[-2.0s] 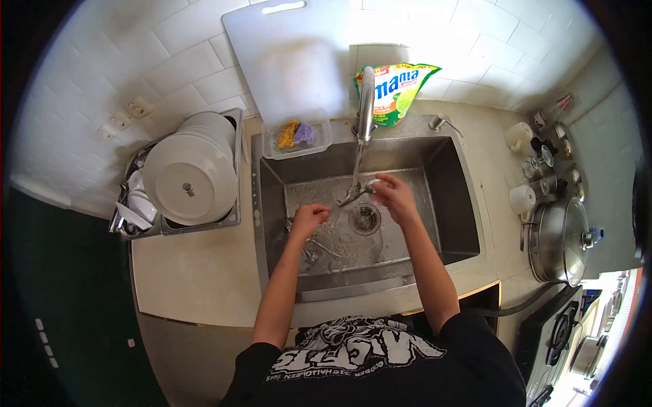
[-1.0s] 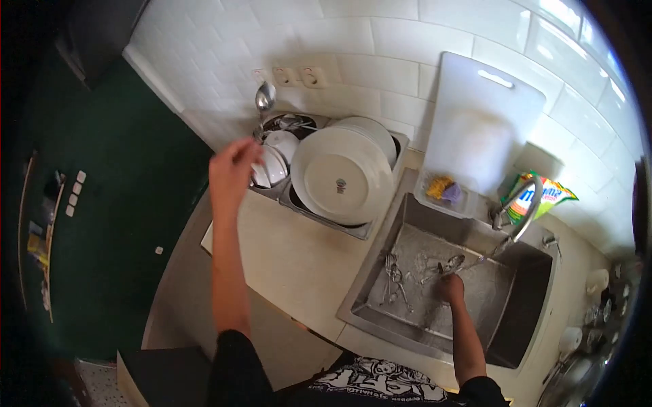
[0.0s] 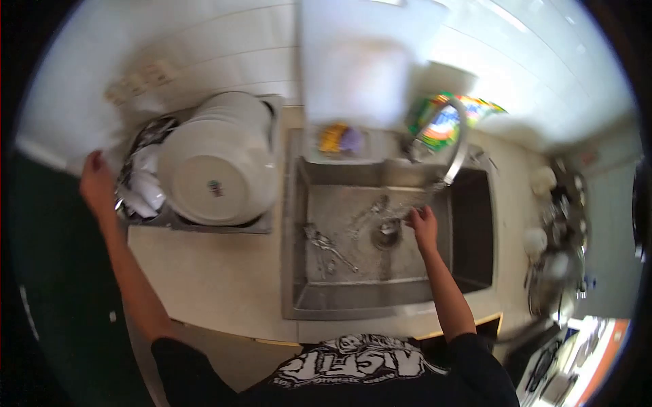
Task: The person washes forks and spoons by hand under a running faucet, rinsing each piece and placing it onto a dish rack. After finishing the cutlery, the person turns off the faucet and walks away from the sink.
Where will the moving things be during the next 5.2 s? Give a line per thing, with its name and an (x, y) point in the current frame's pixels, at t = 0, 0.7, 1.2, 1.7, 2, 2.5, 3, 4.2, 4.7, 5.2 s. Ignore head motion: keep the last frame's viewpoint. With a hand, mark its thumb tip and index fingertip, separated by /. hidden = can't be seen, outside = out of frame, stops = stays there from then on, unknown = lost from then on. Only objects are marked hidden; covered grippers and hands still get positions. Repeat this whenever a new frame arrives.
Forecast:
metal fork: (397, 216) (400, 215) (366, 229) (371, 218) (371, 225) (405, 220) (351, 215) (114, 120) (126, 165) hidden
metal fork: hidden hidden hidden hidden hidden hidden hidden hidden (378, 216) (390, 210)
left hand: (104, 159)/(103, 156) (376, 224)/(376, 225) (366, 224)/(362, 229) (360, 222)/(357, 227) (352, 229)/(350, 233) (389, 218)/(388, 213) (333, 218)/(329, 214) (90, 155)/(87, 146) (113, 165)/(112, 162) (107, 156)/(106, 157)
right hand: (414, 210)/(414, 211) (405, 210)/(402, 212) (371, 217)/(365, 219) (382, 203)/(377, 202) (392, 209)/(387, 209) (424, 212)/(418, 209) (377, 213)/(372, 211) (383, 201)/(387, 197) (390, 206)/(390, 204) (399, 204)/(402, 202)

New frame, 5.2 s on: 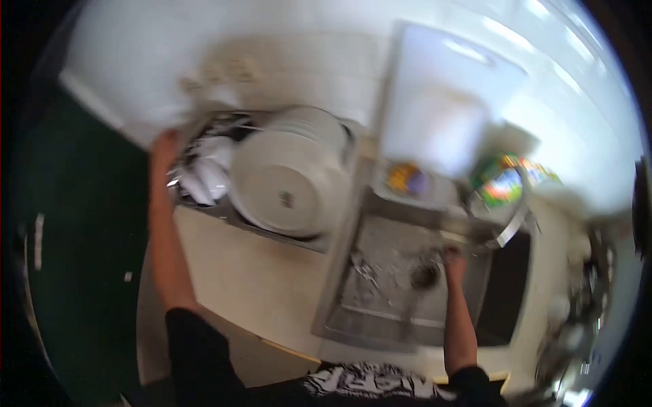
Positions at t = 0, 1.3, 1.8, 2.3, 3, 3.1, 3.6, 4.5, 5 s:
metal fork: (436, 254) (424, 270) (453, 261) (447, 265) (462, 280) (464, 286) (406, 290) (201, 139) hidden
left hand: (176, 133)/(173, 134) (420, 269)/(418, 275) (432, 264)/(431, 273) (428, 264)/(427, 264) (392, 269)/(394, 262) (405, 280)/(406, 269) (366, 303)/(370, 295) (189, 144)/(189, 143) (196, 144)/(190, 147)
right hand: (446, 251)/(449, 249) (428, 265)/(428, 258) (477, 255)/(474, 249) (472, 267)/(469, 259) (491, 279)/(492, 264) (490, 284)/(492, 268) (456, 267)/(454, 258) (420, 258)/(432, 247) (433, 249)/(452, 242)

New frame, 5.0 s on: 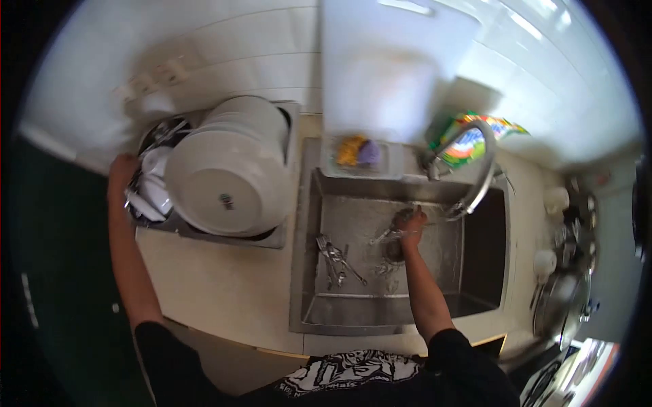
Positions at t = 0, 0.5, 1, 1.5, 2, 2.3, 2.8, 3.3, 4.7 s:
metal spoon: (388, 233) (383, 231) (374, 245) (388, 238) (389, 235) (382, 239) (386, 238) (402, 227) (354, 270)
metal spoon: hidden hidden hidden (356, 276) (356, 276) (356, 276) (356, 276) (356, 276) (387, 255)
left hand: (136, 160)/(132, 164) (95, 183)/(92, 171) (366, 236)/(363, 221) (390, 242)/(389, 244) (388, 244)/(386, 249) (381, 247)/(378, 249) (385, 247)/(383, 249) (385, 243)/(387, 244) (343, 284)/(341, 283)
right hand: (400, 218)/(419, 207) (408, 218)/(409, 215) (387, 240)/(384, 234) (404, 229)/(402, 223) (406, 234)/(407, 231) (395, 236)/(396, 230) (405, 237)/(405, 237) (434, 222)/(429, 225) (386, 257)/(388, 255)

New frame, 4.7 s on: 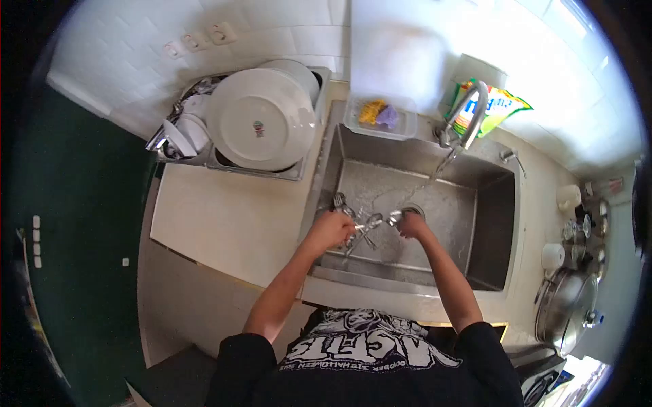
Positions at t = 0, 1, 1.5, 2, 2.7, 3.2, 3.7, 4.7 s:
metal spoon: (364, 225) (171, 119) hidden hidden hidden hidden hidden hidden
metal spoon: (397, 219) (373, 221) (379, 210) (403, 201) (406, 200) (454, 201) (401, 199) (338, 184)
left hand: (351, 229)/(349, 230) (164, 120)/(164, 119) (156, 101)/(157, 95) (397, 206)/(395, 197) (401, 207)/(399, 209) (425, 202)/(428, 202) (376, 195)/(377, 194) (332, 185)/(335, 180)
right hand: (397, 225)/(399, 225) (387, 220)/(384, 218) (401, 207)/(402, 203) (414, 200)/(412, 197) (418, 183)/(419, 177) (475, 192)/(473, 189) (420, 196)/(420, 190) (369, 232)/(370, 231)

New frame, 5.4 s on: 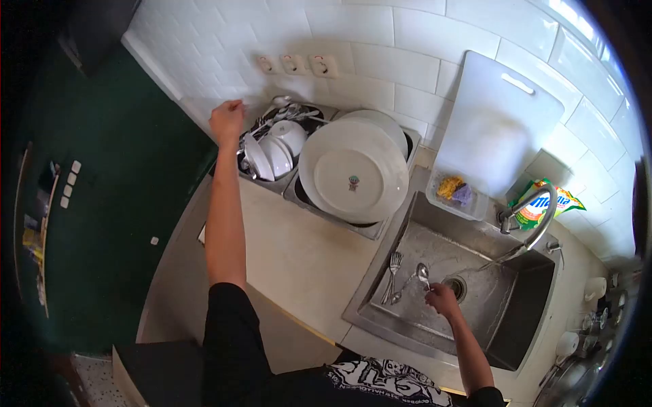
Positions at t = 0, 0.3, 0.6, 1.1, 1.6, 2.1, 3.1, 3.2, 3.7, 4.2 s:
metal spoon: (255, 110) (258, 121) (255, 128) hidden hidden hidden hidden hidden hidden hidden
metal spoon: (426, 281) (434, 281) (439, 282) (450, 283) (455, 282) (443, 263) (441, 261) (440, 260) (474, 279) (443, 274)
left hand: (241, 106)/(239, 102) (246, 121)/(245, 119) (248, 125)/(247, 127) (399, 228)/(407, 220) (459, 277)/(450, 279) (442, 252)/(441, 251) (438, 244)/(436, 242) (438, 242)/(436, 239) (465, 266)/(465, 264) (444, 269)/(447, 255)
right hand: (430, 295)/(428, 289) (437, 293)/(435, 289) (440, 290)/(437, 290) (455, 288)/(451, 291) (462, 292)/(463, 290) (457, 280)/(454, 282) (451, 269)/(449, 271) (453, 271)/(450, 273) (496, 292)/(493, 294) (456, 301)/(457, 300)

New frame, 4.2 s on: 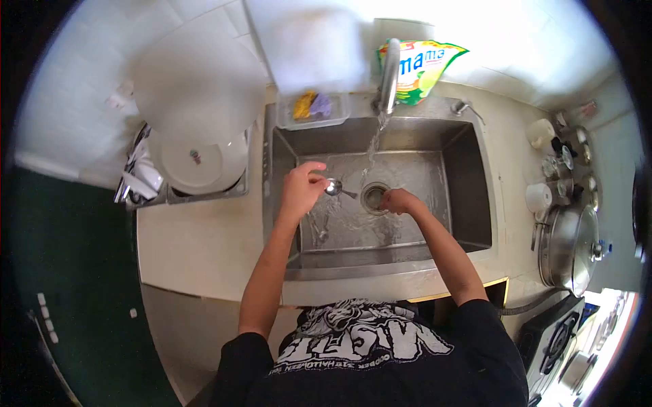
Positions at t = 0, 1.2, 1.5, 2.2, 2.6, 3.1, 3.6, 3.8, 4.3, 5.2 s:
metal spoon: (340, 189) (108, 159) (112, 143) (131, 165) hidden hidden hidden hidden hidden hidden
small metal teaspoon: (325, 226) (333, 220) (348, 199) (351, 190) (356, 186) (363, 179) (394, 163) (375, 178) (329, 195) (118, 144)
left hand: (328, 184)/(325, 168) (96, 176)/(90, 166) (96, 160)/(95, 158) (122, 164)/(123, 164) (170, 181)/(172, 174) (362, 188)/(361, 189) (343, 183)/(344, 188) (349, 186)/(347, 191) (318, 210)/(317, 206) (111, 157)/(111, 156)
right hand: (381, 208)/(384, 206) (339, 211)/(335, 209) (355, 189)/(353, 187) (366, 179)/(365, 176) (364, 181)/(360, 177) (370, 179)/(364, 171) (404, 153)/(403, 144) (388, 171)/(386, 162) (354, 192)/(350, 185) (314, 223)/(320, 220)

